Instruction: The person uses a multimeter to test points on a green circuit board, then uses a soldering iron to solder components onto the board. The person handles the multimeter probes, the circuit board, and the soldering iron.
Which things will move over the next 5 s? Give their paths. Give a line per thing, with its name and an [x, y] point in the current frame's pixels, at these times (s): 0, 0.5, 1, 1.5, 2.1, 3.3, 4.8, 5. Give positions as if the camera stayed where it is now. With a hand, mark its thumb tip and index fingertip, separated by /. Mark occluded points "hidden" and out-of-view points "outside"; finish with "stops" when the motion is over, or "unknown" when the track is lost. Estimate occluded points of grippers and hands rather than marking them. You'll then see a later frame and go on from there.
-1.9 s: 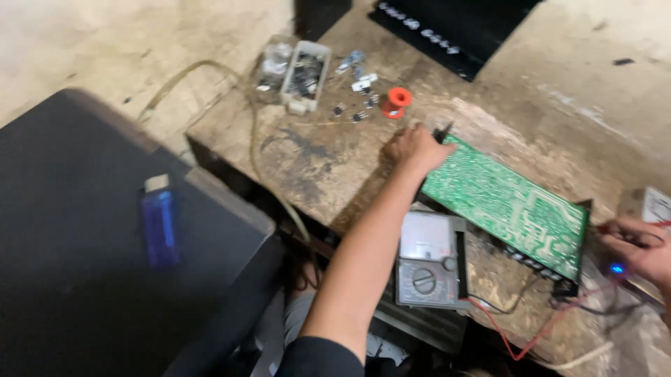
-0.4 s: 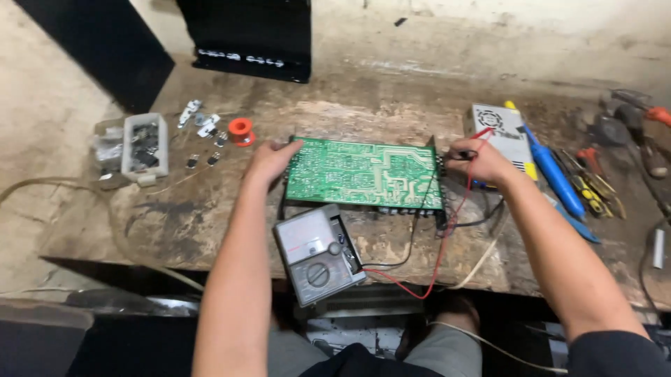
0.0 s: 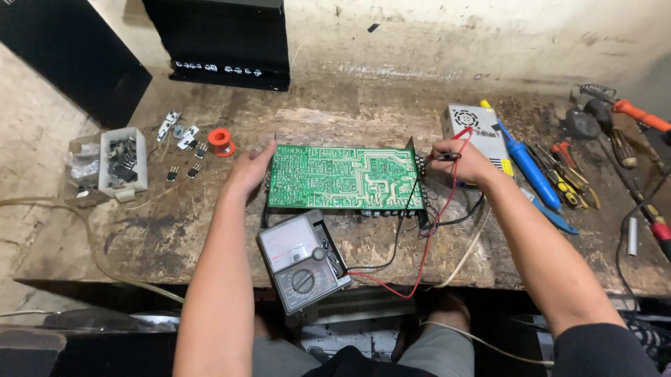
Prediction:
grey analog multimeter: [303, 261] [303, 261] [303, 261] [303, 261] [303, 261] [302, 265] [194, 236] [194, 236]
red and black test probes: [450, 150] [450, 155] [448, 155] [449, 153] [449, 154] [362, 296] [367, 329] [372, 336]
left hand: [278, 142]/[261, 161] [278, 141]/[262, 161] [281, 144]/[263, 161] [283, 147]/[263, 159] [285, 157]/[260, 158] [289, 309]/[273, 296] [252, 296]/[230, 278] [327, 280]/[318, 265]
right hand: [431, 166]/[443, 165] [430, 174]/[441, 170] [434, 175]/[439, 170] [434, 174]/[443, 168] [433, 174]/[445, 171] [337, 310]/[353, 314] [363, 358]/[349, 323] [385, 352]/[380, 344]

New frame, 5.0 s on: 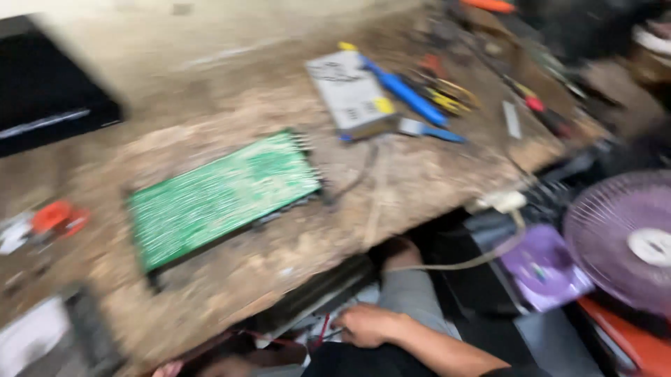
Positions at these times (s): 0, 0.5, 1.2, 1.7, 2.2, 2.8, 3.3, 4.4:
cream power cord with plug: [467, 265] [464, 271] [374, 245] [359, 256] stops
left hand: [219, 330]/[210, 314] [230, 328]/[211, 322] [265, 335]/[212, 325] [273, 329]/[214, 327] [268, 339]/[212, 331] [272, 334]/[215, 329] [268, 348]/[217, 333] [166, 289]/[156, 282]
right hand: [343, 338]/[338, 331] [524, 223]/[530, 211] [388, 270]/[391, 262] [403, 269]/[405, 268] [360, 315]/[355, 304] [344, 239]/[342, 225] [331, 217]/[334, 190] [336, 226]/[333, 196]

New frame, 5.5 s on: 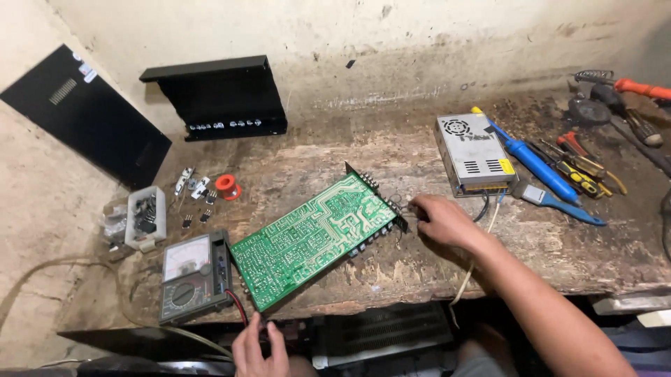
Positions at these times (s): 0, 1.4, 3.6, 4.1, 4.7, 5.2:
green circuit board: [311, 241] [401, 224] [403, 212] [417, 221] [423, 219] [422, 216]
orange soldering iron: [632, 87] [632, 87] hidden [493, 224] [418, 254] [398, 250]
small black transistor: hidden hidden [357, 210] [373, 227] [381, 230] [382, 231]
left hand: [267, 321]/[257, 316] [476, 277]/[456, 281] [355, 215]/[354, 208] [376, 233]/[372, 224] [385, 237]/[381, 227] [384, 237]/[380, 227]
right hand: [424, 223]/[412, 212] [467, 173]/[465, 158] unknown

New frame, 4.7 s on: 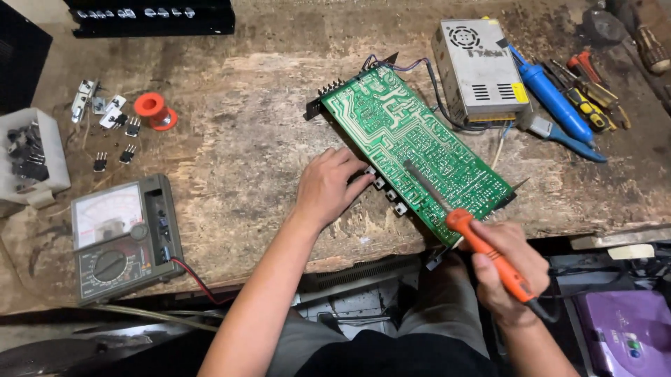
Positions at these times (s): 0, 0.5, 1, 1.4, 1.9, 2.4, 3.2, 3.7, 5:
orange soldering iron: [467, 227] [439, 218] [442, 219] [447, 220] [449, 226] [456, 222] [463, 215] [458, 219] [478, 222]
right hand: [477, 257]/[476, 224] [439, 255]/[440, 230] [432, 259]/[432, 235] [433, 261]/[434, 238] [436, 265]/[437, 242] [434, 263]/[436, 238] [428, 259]/[431, 235] [431, 264]/[434, 240] [450, 267]/[450, 238]

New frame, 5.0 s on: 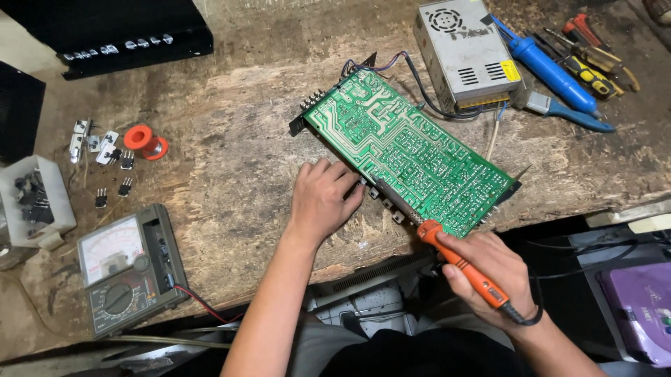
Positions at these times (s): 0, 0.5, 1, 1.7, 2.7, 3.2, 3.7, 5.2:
green circuit board: [407, 153] [406, 153] [407, 155] [409, 157] [417, 164] stops
orange soldering iron: [438, 239] [430, 241] [430, 245] [439, 251] [435, 246] [495, 233] hidden hidden
small black transistor: [363, 181] [362, 182] [363, 184] [362, 187] [354, 186] [306, 180] hidden hidden
left hand: [366, 185]/[359, 177] [366, 185]/[358, 176] [368, 187]/[356, 183] [368, 191]/[356, 190] [359, 190]/[351, 182] [304, 185]/[295, 185] [114, 184]/[94, 190] [163, 138]/[116, 130]
right hand: [445, 268]/[442, 238] [435, 270]/[431, 240] [435, 273]/[433, 244] [445, 280]/[441, 252] [439, 276]/[436, 246] [507, 264]/[495, 229] unknown

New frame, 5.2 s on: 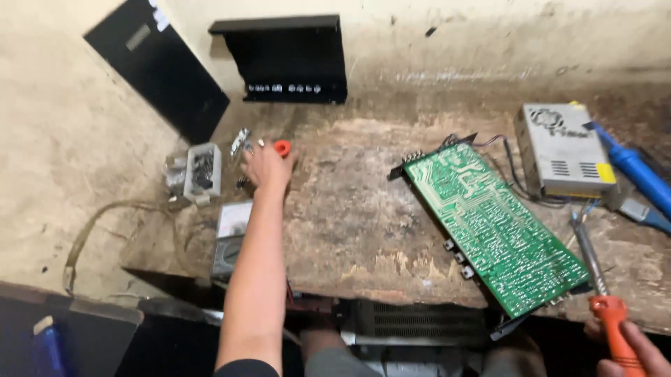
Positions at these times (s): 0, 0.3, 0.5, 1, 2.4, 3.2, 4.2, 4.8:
orange soldering iron: hidden [592, 315] [572, 308] [532, 310] [513, 310] [512, 314] [513, 317] [522, 321]
orange solder spool: [281, 150] [319, 146] [394, 222] [473, 335] [428, 253] [435, 255] [440, 256] [365, 206]
left hand: [298, 152]/[271, 140] [327, 154]/[313, 140] [398, 233]/[391, 206] [467, 346]/[482, 316] [436, 255]/[428, 238] [444, 258]/[436, 240] [450, 260]/[442, 243] [374, 208]/[357, 192]

